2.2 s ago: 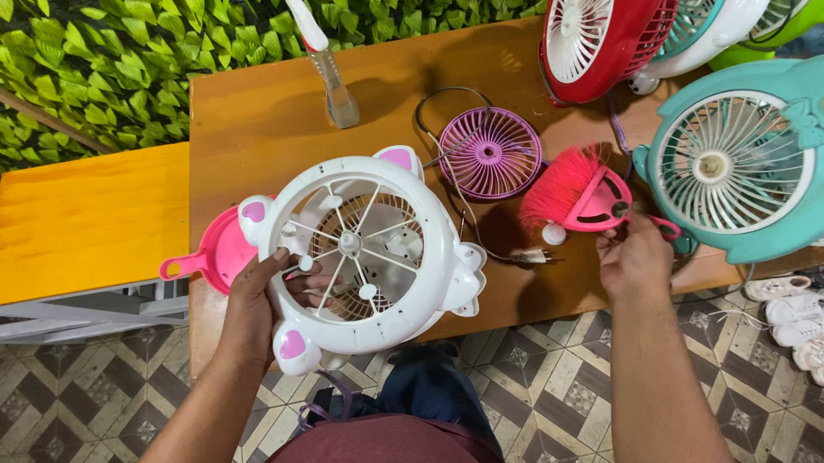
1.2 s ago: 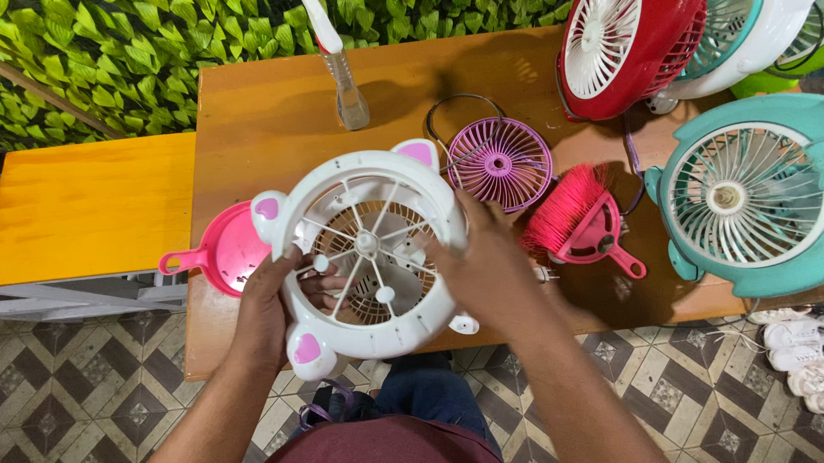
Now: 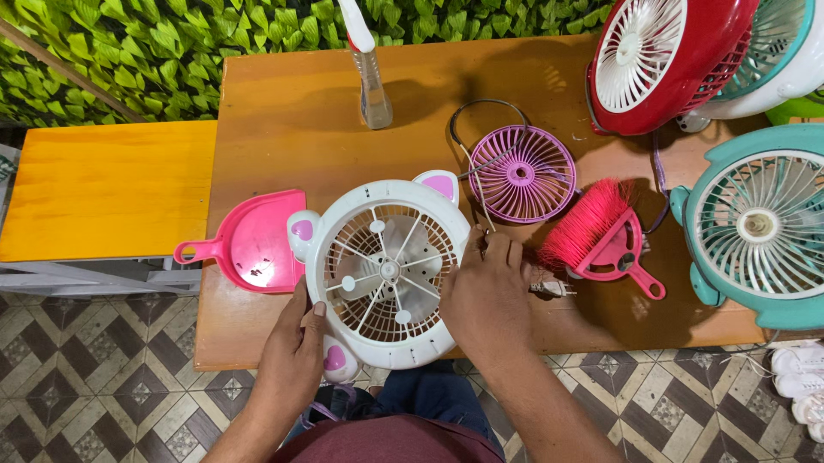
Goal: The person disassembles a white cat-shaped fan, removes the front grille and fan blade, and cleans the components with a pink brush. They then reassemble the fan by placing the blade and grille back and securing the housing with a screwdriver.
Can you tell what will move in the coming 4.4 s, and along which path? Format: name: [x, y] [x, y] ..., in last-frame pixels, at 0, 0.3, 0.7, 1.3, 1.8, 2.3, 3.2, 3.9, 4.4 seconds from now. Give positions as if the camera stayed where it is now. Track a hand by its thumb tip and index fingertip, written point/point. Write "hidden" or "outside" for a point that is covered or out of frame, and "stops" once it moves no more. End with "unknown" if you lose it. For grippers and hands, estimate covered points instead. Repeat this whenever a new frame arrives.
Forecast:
left hand: [318, 305]/[312, 274] [322, 306]/[319, 277] [331, 312]/[314, 275] [335, 319]/[330, 286] [328, 298]/[322, 274] [323, 294]/[314, 273] [345, 323]/[329, 283] [337, 318]/[337, 294] [318, 291]/[327, 298]
right hand: [452, 275]/[483, 231] [448, 263]/[476, 223] [453, 260]/[475, 227] [451, 259]/[462, 221] [450, 253]/[474, 227] [451, 245]/[470, 239] [455, 241]/[472, 234] [451, 243]/[452, 250] [458, 243]/[453, 242]

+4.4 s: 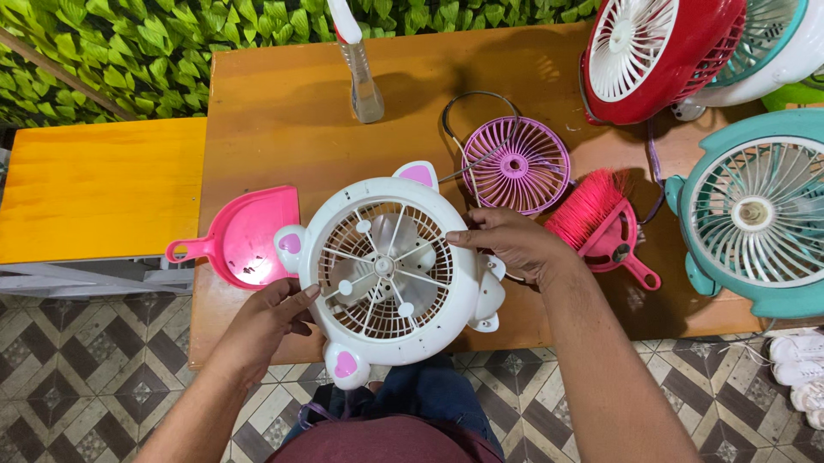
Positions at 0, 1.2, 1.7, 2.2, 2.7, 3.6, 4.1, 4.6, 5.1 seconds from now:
white cat-shaped fan: [384, 268] [362, 182] [368, 234] [382, 250] stops
yellow and black screwdriver: hidden [467, 277] hidden hidden hidden hidden hidden hidden [510, 285]
left hand: [312, 288]/[322, 294] [299, 229]/[284, 201] [293, 274]/[285, 234] [305, 286]/[306, 261] [317, 282]/[311, 256] [317, 283]/[321, 276] [319, 287]/[318, 278] [317, 292]/[316, 279] [308, 303]/[314, 290]
right hand: [452, 236]/[447, 236] [440, 225]/[455, 174] [460, 256]/[459, 243] [467, 257]/[461, 244] [472, 255]/[460, 237] [472, 270]/[472, 241] [469, 279]/[491, 258] [475, 278]/[491, 275] [506, 283]/[517, 291]

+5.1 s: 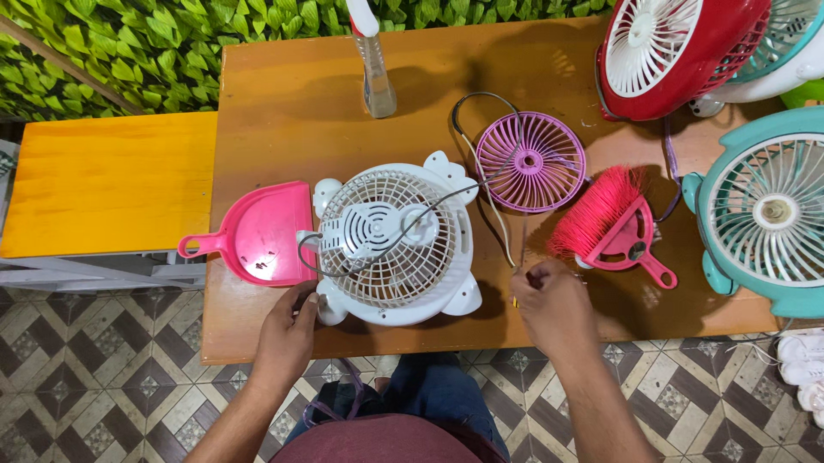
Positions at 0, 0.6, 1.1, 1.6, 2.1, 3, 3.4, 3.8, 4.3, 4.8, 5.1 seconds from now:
yellow and black screwdriver: [520, 280] [566, 258] [497, 304] [417, 357] [424, 347] [441, 341] [543, 327] [529, 340] [505, 333] [501, 329] [501, 324]
small dark screw: hidden hidden hidden [347, 258] [353, 240] [378, 253] [428, 295] [462, 300] [461, 293] stops
left hand: [315, 296]/[321, 284] [263, 264]/[268, 250] [215, 243]/[223, 246] [333, 247]/[343, 240] [344, 252]/[358, 247] [359, 251]/[378, 249] [413, 286]/[429, 293] [453, 296]/[458, 303] [453, 293]/[459, 298] [452, 301]/[465, 300] [451, 304]/[464, 298]
right hand: [516, 278]/[526, 287] [582, 266]/[575, 270] [517, 307]/[505, 292] [413, 361]/[415, 342] [418, 352]/[419, 332] [435, 343]/[429, 331] [535, 331]/[536, 320] [520, 343]/[536, 333] [498, 339]/[510, 325] [495, 334]/[505, 323] [495, 330]/[505, 317]

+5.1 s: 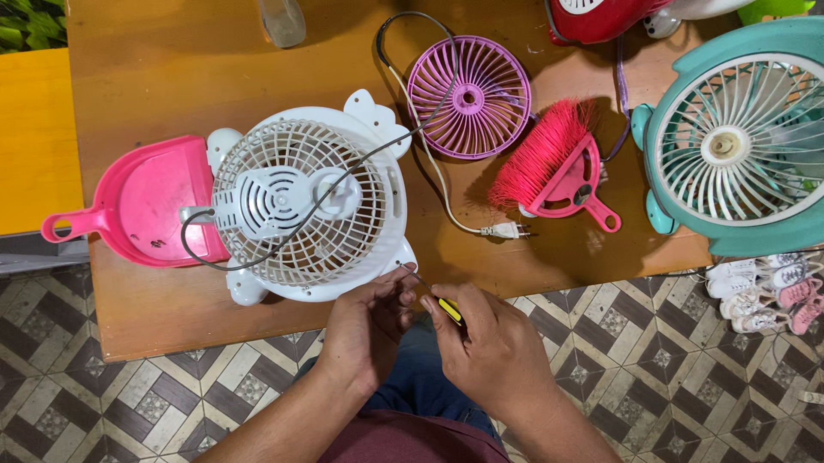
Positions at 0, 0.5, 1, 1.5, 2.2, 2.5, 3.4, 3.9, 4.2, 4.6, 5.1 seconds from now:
yellow and black screwdriver: [440, 301] [440, 298] [429, 287] [418, 271] [414, 265] [419, 263] [413, 266] stops
left hand: [390, 278]/[406, 270] [387, 273]/[404, 269] [383, 295]/[403, 293] [393, 279]/[407, 282] [393, 279]/[401, 286] [391, 278]/[401, 283] [392, 277]/[399, 284] [389, 270]/[394, 278] stops
right hand: [433, 309]/[444, 295] [430, 305]/[443, 292] [421, 294]/[433, 281] [411, 279]/[432, 274] [416, 281]/[442, 280] [407, 277]/[443, 262] [420, 282]/[440, 274] [426, 283]/[436, 266] [427, 283]/[441, 268] [417, 284]/[451, 287] [405, 278]/[437, 264]

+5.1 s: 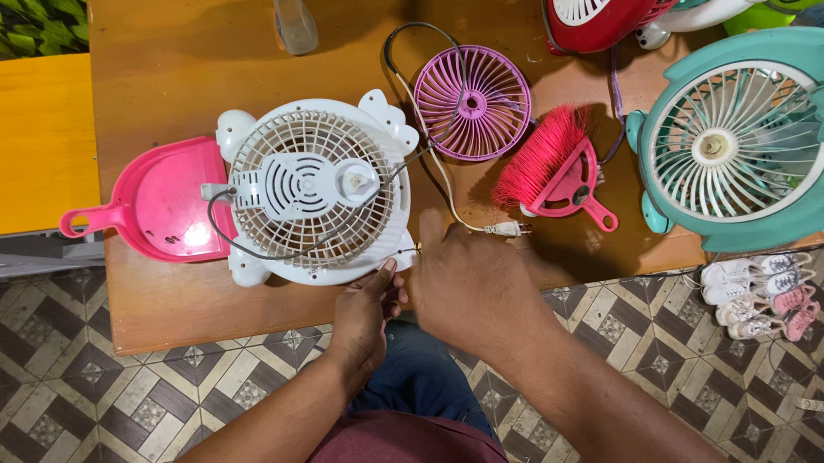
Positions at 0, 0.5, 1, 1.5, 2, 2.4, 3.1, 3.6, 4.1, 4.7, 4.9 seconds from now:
white cat-shaped fan: [319, 192] [320, 192] [329, 196] [329, 202] [339, 184] [339, 176] stops
yellow and black screwdriver: [417, 250] [438, 246] [460, 243] [480, 256] [459, 261] [484, 280] [462, 279] [463, 272] [458, 268] [400, 320] [405, 319]
left hand: [391, 264]/[400, 275] [391, 263]/[399, 273] [337, 304]/[350, 315] [246, 267]/[264, 287] [324, 275]/[334, 301] [364, 275]/[368, 294] [231, 285]/[230, 283] [178, 254]/[177, 241] [180, 249]/[173, 246] [296, 251]/[306, 245] [304, 241]/[316, 234]
right hand: [412, 264]/[443, 251] [403, 253]/[452, 268] [439, 232]/[473, 251] [461, 238]/[488, 274] [440, 246]/[468, 282] [470, 250]/[481, 292] [460, 257]/[472, 297] [465, 247]/[464, 289] [458, 246]/[463, 291] [405, 328]/[404, 314] [411, 328]/[412, 315]

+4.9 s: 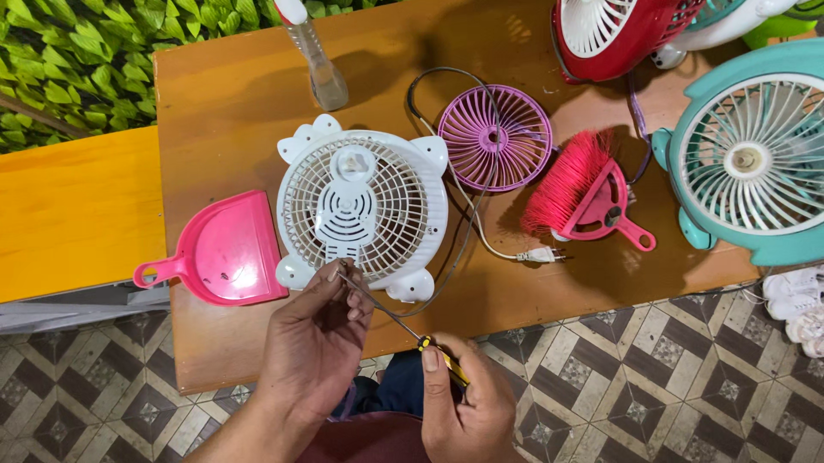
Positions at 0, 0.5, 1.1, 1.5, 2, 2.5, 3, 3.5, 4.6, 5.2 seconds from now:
yellow and black screwdriver: [427, 345] [433, 342] [461, 358] [471, 367] [459, 356] [450, 336] [426, 297] [431, 297] hidden [429, 293]
small dark screw: [342, 273] [346, 263] [393, 284] [415, 304] [413, 302] [411, 295] [406, 286] [412, 286] stops
left hand: [332, 276]/[342, 269] [332, 271]/[342, 268] [379, 290]/[395, 285] [407, 306]/[423, 312] [408, 310]/[421, 306] [401, 303]/[417, 302] [406, 316]/[409, 310] [407, 305]/[403, 309] [410, 299]/[410, 320] [407, 299]/[407, 310]
right hand: [434, 353]/[434, 340] [437, 348]/[437, 335] [456, 364]/[468, 350] [466, 375]/[478, 365] [453, 363]/[466, 351] [442, 339]/[456, 336] [423, 315]/[445, 308] [421, 306]/[450, 301] [424, 299]/[439, 288] [422, 300]/[455, 306]

